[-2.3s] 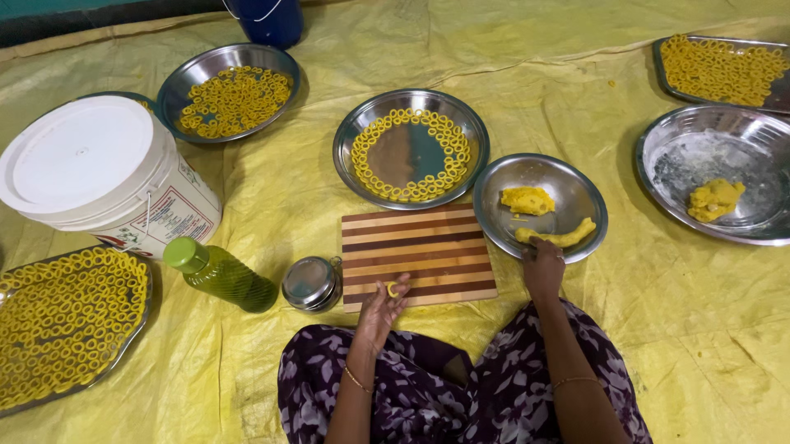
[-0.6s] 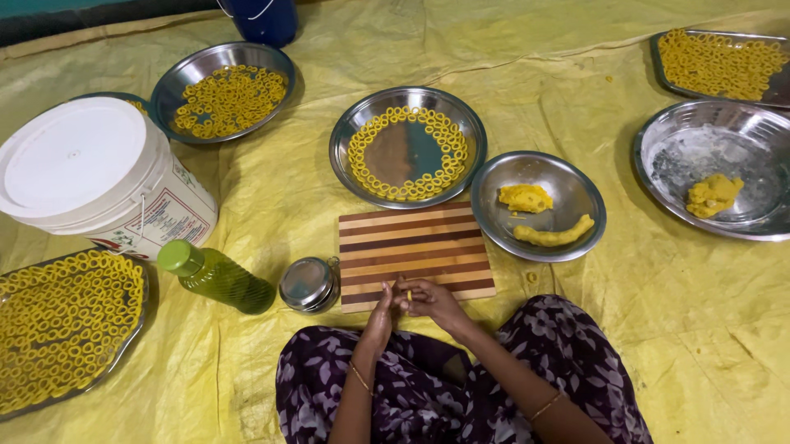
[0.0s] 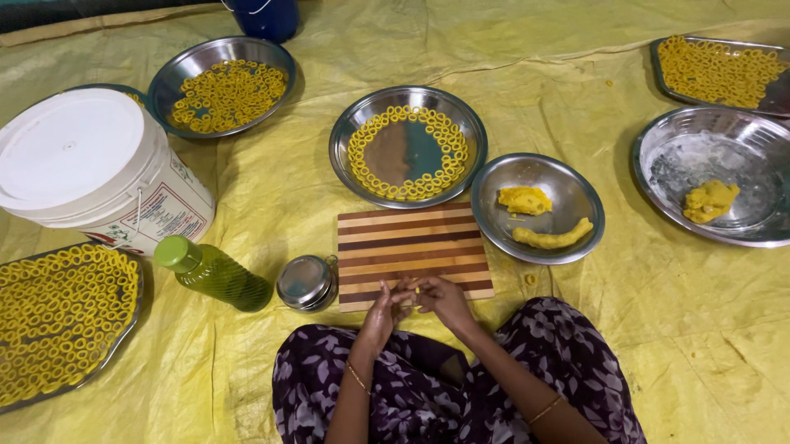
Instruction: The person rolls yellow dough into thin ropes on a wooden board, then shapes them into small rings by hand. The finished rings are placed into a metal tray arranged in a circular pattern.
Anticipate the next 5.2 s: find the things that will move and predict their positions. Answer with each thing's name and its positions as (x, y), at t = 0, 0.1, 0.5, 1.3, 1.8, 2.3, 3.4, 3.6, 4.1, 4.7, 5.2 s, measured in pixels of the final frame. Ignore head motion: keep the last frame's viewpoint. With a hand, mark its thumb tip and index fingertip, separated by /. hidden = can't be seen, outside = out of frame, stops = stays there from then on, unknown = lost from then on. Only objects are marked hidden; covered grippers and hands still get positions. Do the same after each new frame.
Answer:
small yellow dough ring: (417, 290) (423, 286) (431, 296) (404, 174) stops
thick yellow dough log: (552, 239) (552, 239) (552, 239) (552, 239) (552, 239) (552, 239) (557, 225) (553, 224) (565, 228) (524, 203) (524, 203)
left hand: (379, 282)/(413, 289) (376, 279)/(416, 289) (357, 240)/(374, 239) (310, 179)/(321, 174) (314, 176)/(324, 171) (316, 176)/(326, 171) (327, 193)/(332, 192) (326, 193)/(333, 192) (326, 195)/(332, 193) (321, 193)/(327, 192) (325, 190)/(332, 188)
right hand: (415, 296)/(412, 288) (420, 293)/(416, 284) (433, 283)/(431, 285) (399, 171)/(396, 163) (404, 172)/(391, 169) (411, 173)/(390, 164) (589, 219)/(588, 204) (589, 213)/(587, 209) (628, 219)/(629, 217) (437, 261)/(437, 259) (389, 270)/(395, 236)

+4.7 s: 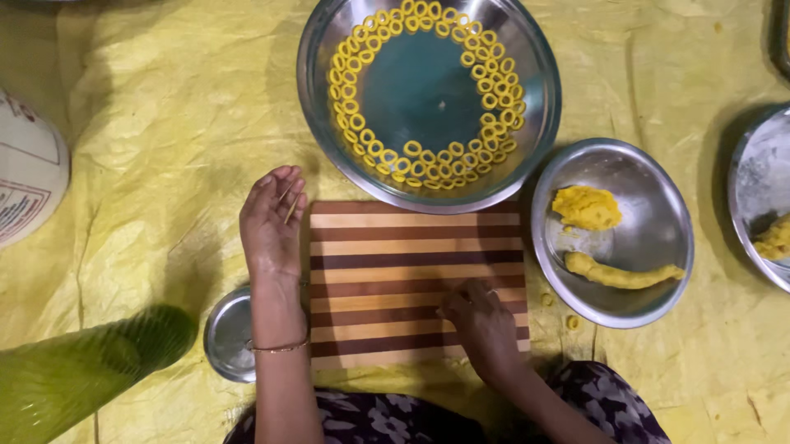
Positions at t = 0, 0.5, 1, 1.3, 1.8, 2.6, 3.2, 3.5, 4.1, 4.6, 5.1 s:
left hand: (270, 180)/(281, 174) (280, 178)/(293, 170) (288, 183)/(300, 174) (282, 180)/(297, 172) (348, 217)/(350, 221) (356, 260)/(354, 260) stops
right hand: (451, 313)/(451, 309) (375, 307)/(390, 257) (372, 305)/(400, 253) (428, 262)/(459, 223) (425, 263)/(451, 222) (455, 245)/(487, 208) (461, 240)/(486, 203) (409, 271)/(429, 230) (424, 258)/(451, 224) (419, 260)/(440, 221) (425, 255)/(445, 221)

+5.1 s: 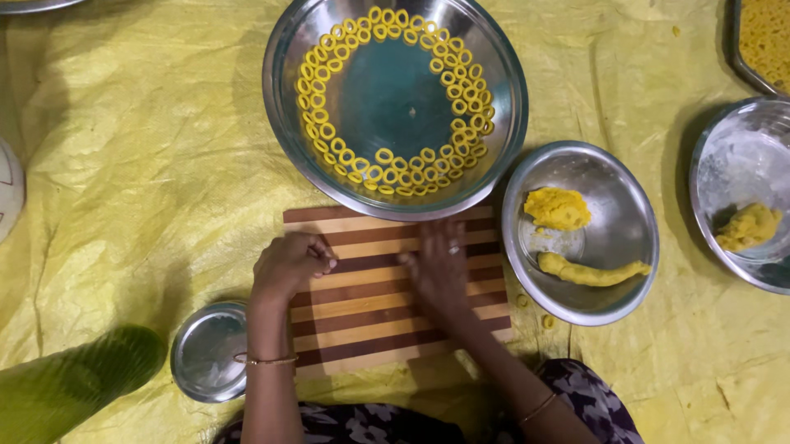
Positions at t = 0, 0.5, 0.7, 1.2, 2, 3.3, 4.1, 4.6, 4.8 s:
small yellow dough piece: hidden hidden (440, 285) (434, 276) (423, 262) (408, 257) (433, 327) (400, 281) (387, 264)
right hand: (401, 258)/(419, 223) (403, 254)/(427, 220) (455, 228)/(481, 199) (384, 270)/(408, 231) (426, 246)/(451, 208) (411, 253)/(432, 215) (355, 312)/(374, 262) (365, 306)/(383, 256) (389, 268)/(407, 224)

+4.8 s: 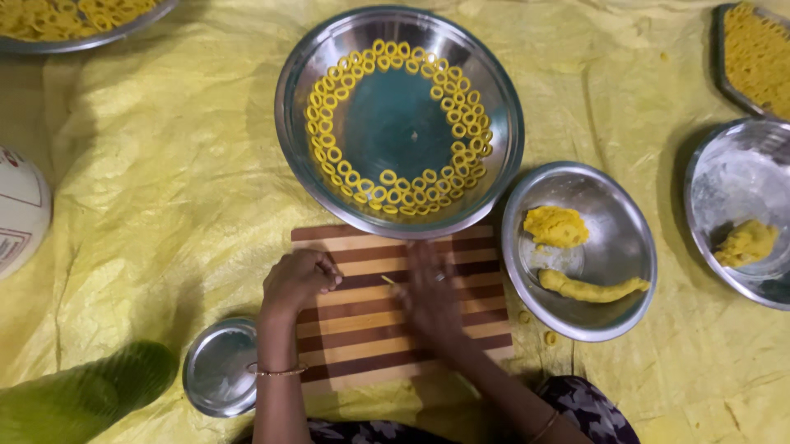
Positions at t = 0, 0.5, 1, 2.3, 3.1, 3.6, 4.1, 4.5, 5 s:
small yellow dough piece: (393, 284) (487, 348) (479, 348) (429, 439) (421, 443) (405, 402) (403, 395) (406, 434) (416, 422)
left hand: (338, 275)/(336, 279) (358, 295)/(359, 292) (363, 405)/(368, 384) (408, 421)/(419, 400) (415, 440)/(417, 419) (386, 412)/(388, 380) (396, 405)/(404, 405) (397, 411)/(411, 404) (401, 418)/(413, 411)
right hand: (394, 288)/(411, 245) (526, 344)/(500, 333) (490, 370)/(504, 351) outside/(452, 437) outside/(426, 429) (426, 436)/(421, 406) (422, 428)/(417, 417) outside/(418, 415) (439, 423)/(434, 407)

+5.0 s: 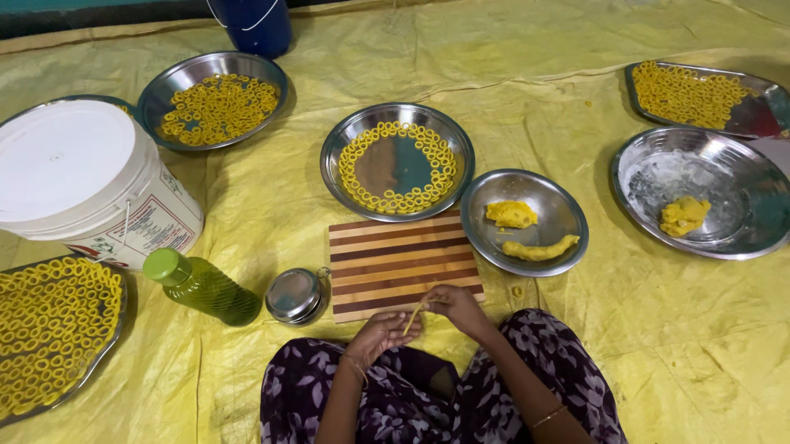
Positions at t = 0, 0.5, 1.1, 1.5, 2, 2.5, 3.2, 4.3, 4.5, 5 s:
small yellow dough piece: (413, 316) (417, 306) (413, 311) (415, 310) (414, 311) (414, 311) (400, 307) (391, 307) (395, 304) (386, 308)
left hand: (404, 314)/(415, 317) (409, 322)/(414, 320) (407, 317)/(410, 311) (410, 317)/(412, 310) (410, 316)/(412, 311) (413, 320)/(411, 314) (391, 301)/(405, 300) (389, 304)/(396, 302) (373, 295)/(398, 296) (371, 296)/(392, 295)
right hand: (424, 307)/(423, 303) (429, 298)/(428, 298) (417, 319)/(419, 317) (421, 310)/(419, 312) (421, 311)/(418, 313) (421, 308)/(418, 305) (522, 253)/(521, 248) (451, 286)/(444, 281) stops

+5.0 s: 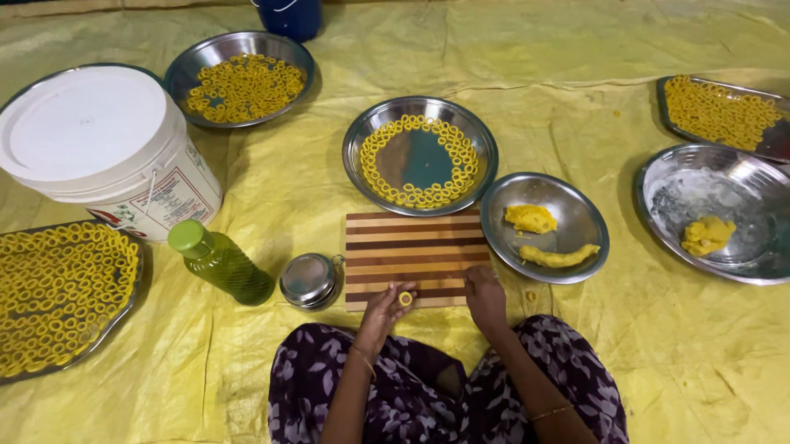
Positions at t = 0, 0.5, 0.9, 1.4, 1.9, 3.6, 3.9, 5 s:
small yellow dough piece: (405, 298) (410, 297) (412, 297) (428, 301) hidden hidden hidden hidden
left hand: (392, 285)/(411, 286) (401, 286)/(416, 288) (403, 290)/(411, 291) (385, 237)/(393, 240) (348, 203)/(353, 201) (368, 269)/(379, 267) (346, 272)/(359, 270) (343, 280)/(358, 277)
right hand: (471, 283)/(467, 279) (426, 297)/(419, 289) (419, 298)/(416, 289) (434, 305)/(433, 295) (430, 188)/(426, 190) outside (592, 263)/(589, 252) (587, 276)/(590, 271)

